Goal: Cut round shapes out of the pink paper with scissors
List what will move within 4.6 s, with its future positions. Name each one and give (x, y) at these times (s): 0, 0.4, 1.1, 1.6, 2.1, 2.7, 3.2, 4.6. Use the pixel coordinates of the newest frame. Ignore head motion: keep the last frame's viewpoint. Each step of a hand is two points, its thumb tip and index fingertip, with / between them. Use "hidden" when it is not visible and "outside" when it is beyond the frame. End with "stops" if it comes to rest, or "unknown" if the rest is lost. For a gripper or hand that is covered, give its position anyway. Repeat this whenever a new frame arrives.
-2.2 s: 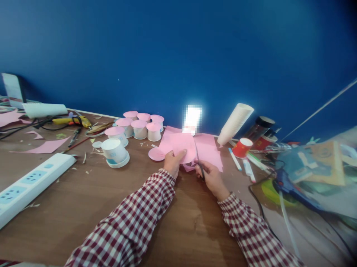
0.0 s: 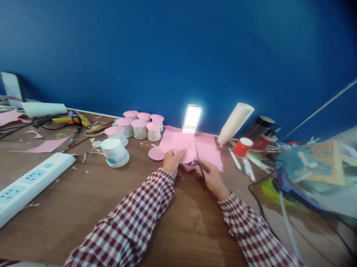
left hand: (187, 149)/(185, 148) (187, 148)/(185, 148) (186, 148)/(185, 148) (186, 148)/(185, 148) (187, 148)/(186, 149) (188, 149)/(186, 149) (187, 149)/(186, 149) (194, 153)/(191, 155)

